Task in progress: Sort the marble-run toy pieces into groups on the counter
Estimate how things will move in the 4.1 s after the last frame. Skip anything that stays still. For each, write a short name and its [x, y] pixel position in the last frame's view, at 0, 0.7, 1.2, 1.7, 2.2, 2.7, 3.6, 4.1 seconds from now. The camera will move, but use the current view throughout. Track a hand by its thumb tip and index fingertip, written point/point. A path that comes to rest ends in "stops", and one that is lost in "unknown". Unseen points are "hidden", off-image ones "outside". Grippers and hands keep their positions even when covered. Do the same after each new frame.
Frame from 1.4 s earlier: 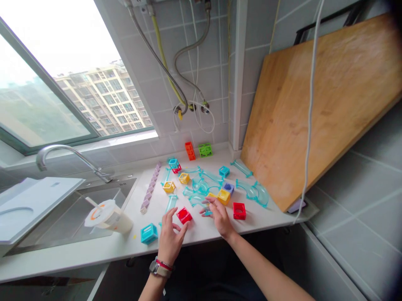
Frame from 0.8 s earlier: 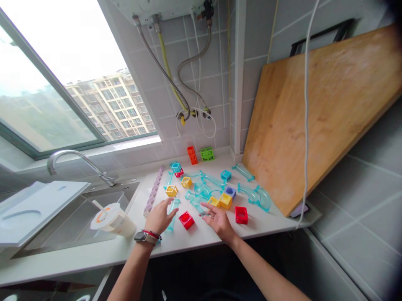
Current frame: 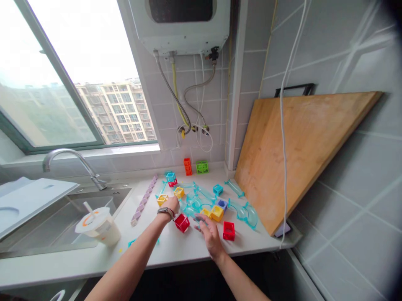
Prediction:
translucent teal straight track: [174, 206] [163, 201] [155, 210] [164, 216] [159, 219] [161, 225] [152, 221] [143, 222]
translucent teal curved track: [199, 221] [198, 225] [199, 226] [197, 228] [187, 234] [183, 234] [183, 234] [180, 220]
right hand: [200, 222]/[196, 217] [200, 222]/[198, 216] [196, 225]/[196, 221] [195, 228]/[196, 228] [187, 242]/[184, 229] [185, 221]/[178, 208] [182, 211]/[180, 201] [181, 227]/[178, 213]

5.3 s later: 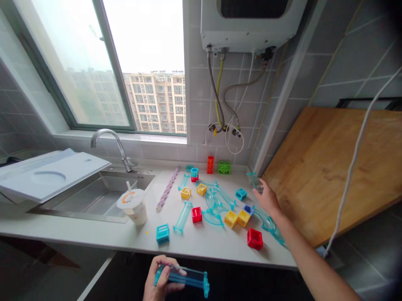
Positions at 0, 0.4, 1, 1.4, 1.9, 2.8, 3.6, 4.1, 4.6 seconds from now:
translucent teal straight track: hidden [197, 251] [190, 283] [194, 272] [201, 272] [206, 267] [208, 280] [208, 265] [204, 260]
translucent teal straight track: [255, 181] [228, 249] [209, 264] [204, 267] [211, 268] [214, 268] [215, 282] [212, 264] [208, 259]
right hand: [254, 191]/[258, 181] [229, 245]/[225, 230] [212, 277]/[208, 252] [207, 279]/[205, 252] [209, 274]/[206, 251] [229, 250]/[230, 262] [227, 242]/[227, 253] [227, 243]/[227, 254] [229, 245]/[229, 256]

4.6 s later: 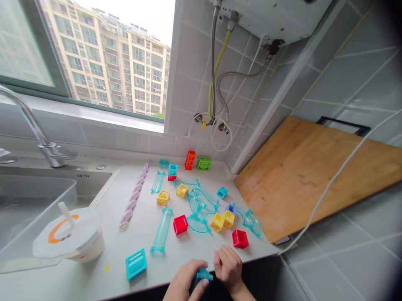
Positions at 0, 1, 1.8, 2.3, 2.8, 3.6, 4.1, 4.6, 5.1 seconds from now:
translucent teal straight track: [199, 286] [189, 276] [221, 257] [217, 271] [259, 216] [235, 191] [238, 186] [237, 181] [238, 188]
translucent teal straight track: [204, 285] [194, 275] [225, 256] [220, 269] [261, 214] [238, 189] [239, 184] [238, 181] [240, 187]
right hand: [218, 253]/[219, 264] [216, 251]/[219, 264] [229, 264]/[221, 248] [230, 300]/[224, 273] [264, 227]/[260, 217] [237, 195]/[240, 190] [236, 193]/[238, 188] [237, 186]/[238, 181] [247, 220]/[242, 215]

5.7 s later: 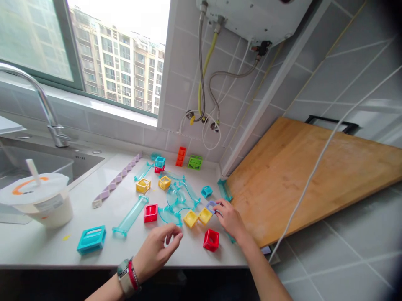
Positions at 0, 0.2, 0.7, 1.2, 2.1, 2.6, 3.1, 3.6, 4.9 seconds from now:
purple cube block: [212, 207] [212, 204] [214, 204] [224, 199] [214, 172] [214, 171] stops
yellow cube block: [191, 219] [191, 219] [198, 214] [200, 215] [201, 217] [202, 218] [201, 218] [201, 209] [187, 206]
yellow cube block: [205, 216] [205, 216] [204, 211] [205, 212] [206, 215] [207, 217] [207, 216] [206, 208] [191, 196]
left hand: [182, 235]/[180, 240] [208, 223]/[205, 202] [202, 219]/[206, 202] [205, 219]/[208, 207] [205, 222]/[207, 209] [205, 225]/[207, 210] [206, 224]/[207, 210] [209, 215]/[209, 201] [188, 184]/[191, 185]
right hand: [218, 212]/[213, 212] [219, 211]/[213, 211] [217, 210]/[217, 207] [225, 202]/[222, 201] [214, 171]/[214, 171] unknown

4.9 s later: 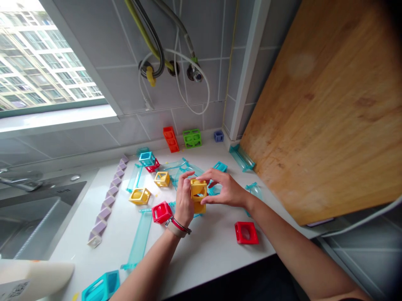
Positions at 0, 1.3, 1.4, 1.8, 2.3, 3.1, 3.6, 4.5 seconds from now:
yellow cube block: [199, 205] [190, 178] [190, 177] [192, 181] [198, 180] [206, 180] [192, 179] [190, 179]
yellow cube block: [199, 189] [203, 170] [205, 169] [206, 174] [210, 170] [210, 169] [216, 171] [213, 175]
left hand: [187, 179]/[193, 174] [200, 181]/[191, 170] [199, 181]/[190, 169] [190, 175]/[195, 177] [201, 184]/[197, 183] [205, 186]/[199, 188] [195, 179]/[192, 182] [192, 177]/[190, 181]
right hand: [202, 202]/[197, 180] [212, 179]/[209, 166] [210, 177]/[210, 166] [211, 177]/[211, 162] [216, 167]/[210, 161] [219, 165]/[220, 164] [220, 167]/[220, 165] [217, 168]/[215, 167]

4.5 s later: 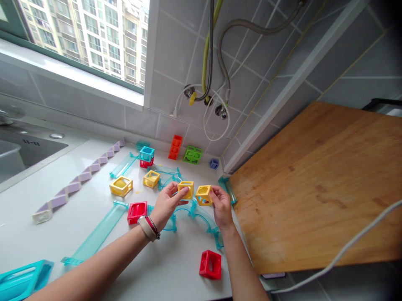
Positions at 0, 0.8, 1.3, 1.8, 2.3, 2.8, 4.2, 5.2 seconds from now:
yellow cube block: [186, 190] [182, 191] [184, 193] [189, 197] [188, 198] [188, 197] [206, 200] [208, 203]
yellow cube block: [204, 195] [198, 191] [198, 192] [205, 200] [202, 201] [202, 201] [206, 185] [208, 187]
yellow open-frame cube block: [121, 186] [121, 186] [121, 186] [121, 186] [121, 186] [121, 186] [122, 188] [181, 191]
left hand: [190, 189]/[183, 192] [186, 184]/[184, 191] [188, 186]/[186, 192] [192, 192]/[185, 199] [189, 191]/[185, 198] [190, 191]/[183, 198] [130, 187]/[114, 187] [188, 197]/[174, 185]
right hand: [210, 191]/[208, 189] [202, 198]/[198, 190] [201, 200]/[194, 193] [193, 209]/[202, 191] [191, 211]/[199, 194] [191, 210]/[198, 194] [209, 195]/[206, 189] [211, 195]/[208, 189]

